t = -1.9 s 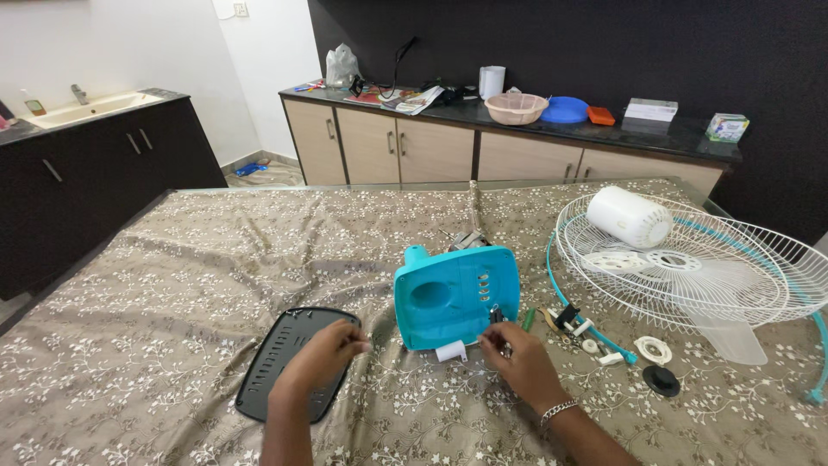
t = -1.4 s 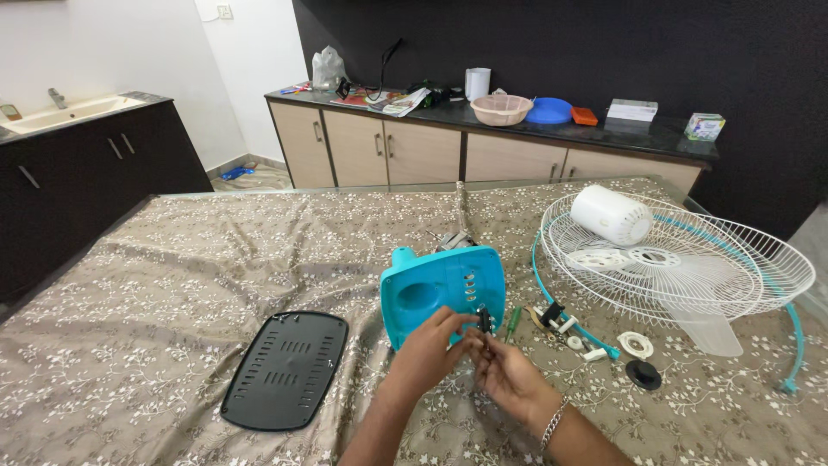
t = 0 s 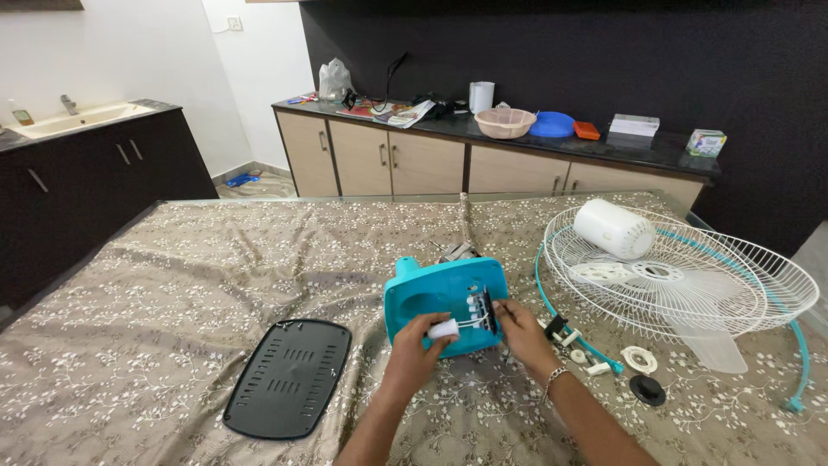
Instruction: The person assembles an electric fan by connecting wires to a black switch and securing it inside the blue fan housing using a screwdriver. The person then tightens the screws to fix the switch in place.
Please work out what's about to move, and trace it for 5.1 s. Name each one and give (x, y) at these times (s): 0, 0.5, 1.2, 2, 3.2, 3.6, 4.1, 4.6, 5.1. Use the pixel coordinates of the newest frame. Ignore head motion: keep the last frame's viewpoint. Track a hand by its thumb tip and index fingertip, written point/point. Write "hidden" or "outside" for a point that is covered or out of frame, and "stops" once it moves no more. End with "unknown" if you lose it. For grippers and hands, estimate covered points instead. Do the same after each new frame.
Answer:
left hand: (455, 339)/(446, 318) (456, 337)/(447, 322) (449, 332)/(443, 319) (437, 332)/(440, 312) stops
right hand: (496, 306)/(486, 311) (501, 307)/(501, 306) (491, 302)/(494, 299) (457, 347)/(456, 343) (472, 365)/(463, 355) (455, 339)/(454, 333) stops

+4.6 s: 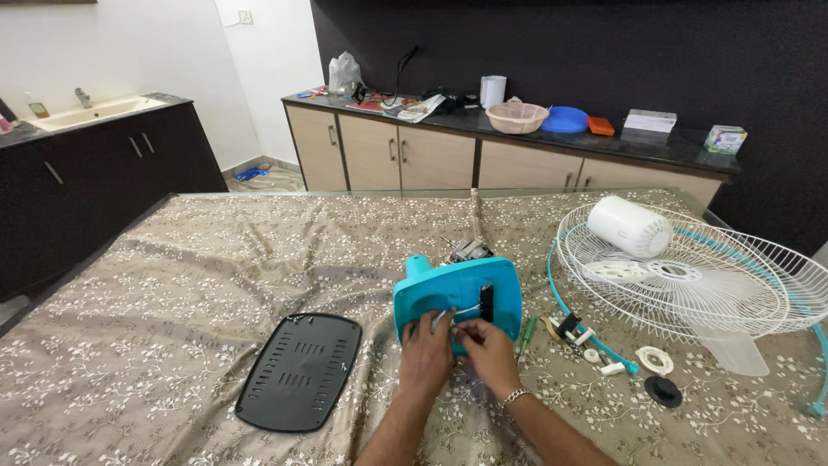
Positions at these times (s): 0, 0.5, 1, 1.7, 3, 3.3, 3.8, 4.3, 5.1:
green screwdriver: (528, 331) (528, 331) (528, 331) (529, 334) (487, 342) (472, 360) stops
right hand: (458, 331)/(456, 329) (460, 332)/(459, 330) (456, 331)/(462, 329) (548, 347)/(527, 328) (475, 348)/(478, 329) (470, 360)/(467, 349) stops

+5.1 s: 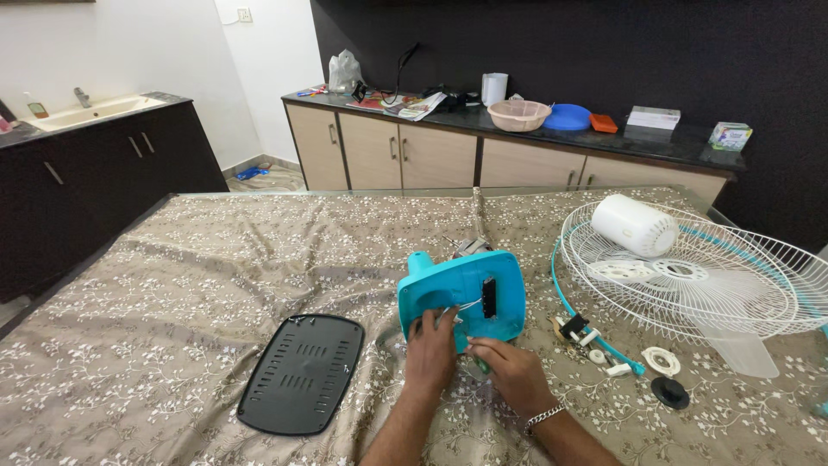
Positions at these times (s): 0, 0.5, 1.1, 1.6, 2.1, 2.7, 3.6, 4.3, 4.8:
right hand: (479, 360)/(471, 349) (471, 365)/(473, 347) (471, 356)/(476, 346) (474, 356)/(491, 356) (475, 356)/(492, 360) (472, 358)/(487, 360) (474, 362)/(484, 360) (469, 361)/(489, 356) (479, 346)/(498, 352)

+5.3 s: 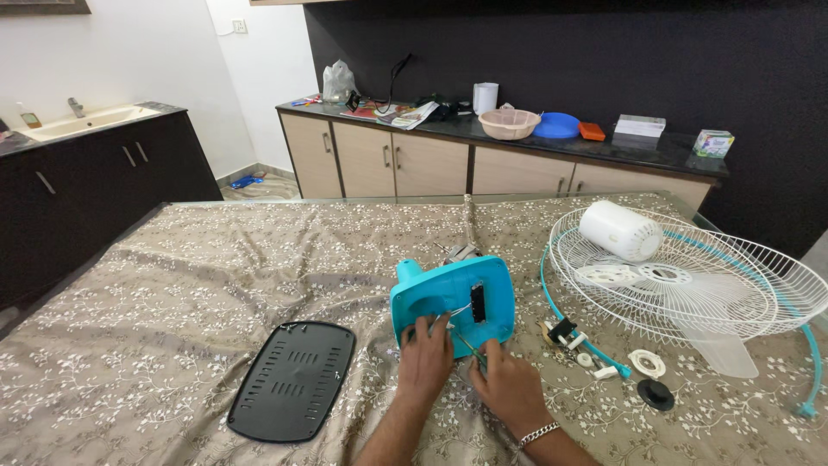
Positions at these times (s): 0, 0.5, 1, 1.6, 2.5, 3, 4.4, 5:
green screwdriver: (479, 357) (478, 358) (473, 351) (483, 348) (485, 345) (482, 341) (485, 337) (472, 332)
left hand: (448, 338)/(446, 316) (451, 337)/(446, 312) (408, 308)/(387, 298) (411, 315)/(404, 299) (417, 319)/(409, 302) (425, 322)/(412, 303) stops
right hand: (471, 361)/(486, 355) (471, 358)/(484, 350) (469, 358)/(482, 346) (481, 342)/(478, 349) (480, 345)/(478, 347) (484, 337)/(476, 350) (475, 339)/(477, 349) (473, 340)/(476, 344)

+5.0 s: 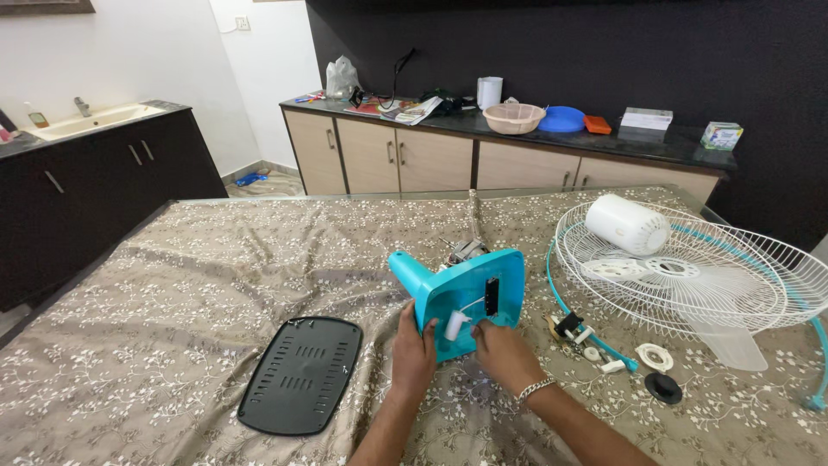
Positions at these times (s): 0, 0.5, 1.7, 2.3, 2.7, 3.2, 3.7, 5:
green screwdriver: (476, 325) (474, 325) (509, 344) (528, 359) (541, 368) (557, 381) (557, 381) hidden
left hand: (431, 318)/(414, 298) (429, 319)/(412, 300) (344, 373)/(340, 364) (340, 352)/(334, 352) (341, 349)/(333, 351) (480, 379)/(474, 362) (353, 354)/(350, 345) (352, 350)/(353, 342)
right hand: (477, 333)/(480, 337) (476, 332)/(483, 331) (510, 354)/(524, 345) (514, 335)/(524, 338) (496, 340)/(496, 347) (482, 357)/(458, 361) (489, 351)/(480, 355) (514, 337)/(501, 338)

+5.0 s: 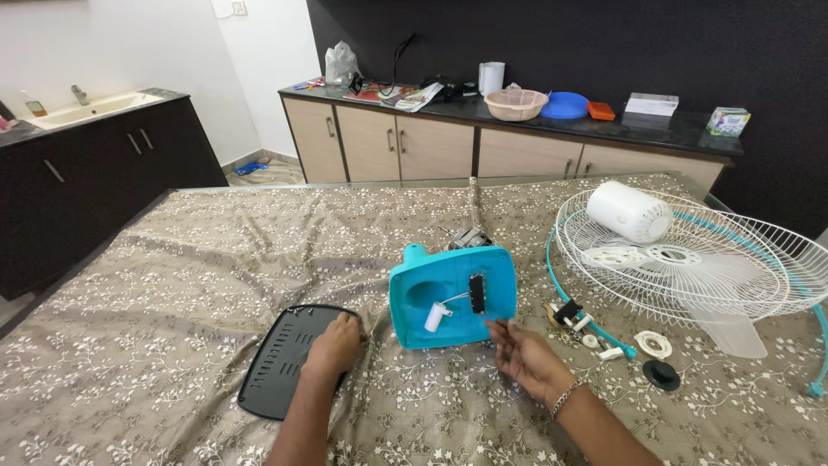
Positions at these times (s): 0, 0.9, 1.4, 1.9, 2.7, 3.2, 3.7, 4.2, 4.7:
left hand: (353, 338)/(353, 330) (431, 303)/(425, 292) (478, 290)/(468, 278) (475, 282)/(472, 276) (467, 280)/(465, 277) (473, 283)/(472, 279) (470, 283)/(472, 279) (486, 295)/(472, 278) (484, 292)/(472, 275)
right hand: (515, 324)/(501, 326) (508, 316)/(498, 318) (503, 305)/(506, 299) (504, 308)/(513, 303) (511, 301)/(515, 300) (488, 321)/(490, 316) stops

